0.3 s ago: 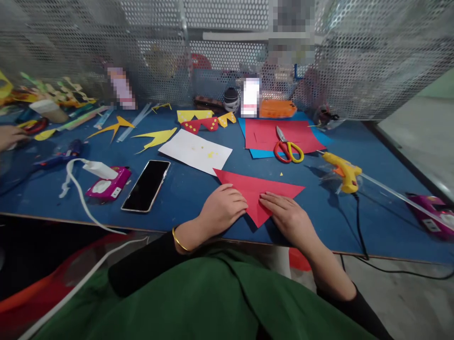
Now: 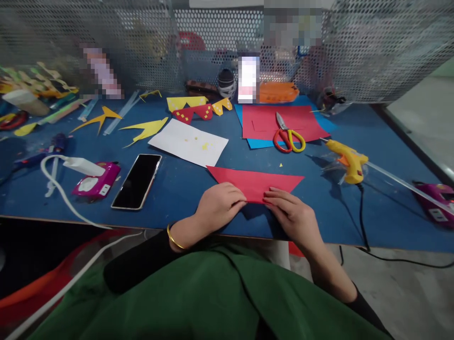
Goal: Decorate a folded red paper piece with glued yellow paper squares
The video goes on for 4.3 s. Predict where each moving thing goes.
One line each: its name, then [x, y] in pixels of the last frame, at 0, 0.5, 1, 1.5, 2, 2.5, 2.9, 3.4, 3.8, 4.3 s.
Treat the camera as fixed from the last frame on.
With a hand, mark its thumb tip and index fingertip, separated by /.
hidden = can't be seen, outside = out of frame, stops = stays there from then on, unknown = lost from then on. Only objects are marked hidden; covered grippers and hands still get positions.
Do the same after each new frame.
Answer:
left hand: [246, 201]/[246, 204] [245, 192]/[240, 198] [244, 192]/[238, 198] [245, 191]/[238, 197] [245, 192]/[236, 196] [244, 193]/[235, 195] [253, 200]/[260, 196] [255, 215]/[263, 201] [255, 214]/[261, 198] [232, 214]/[241, 199]
right hand: [270, 203]/[262, 202] [268, 196]/[273, 204] [268, 196]/[274, 203] [271, 196]/[275, 204] [271, 196]/[275, 203] [271, 196]/[276, 204] [270, 196]/[276, 203] [286, 199]/[287, 202] [259, 220]/[259, 200] [266, 221]/[267, 199]

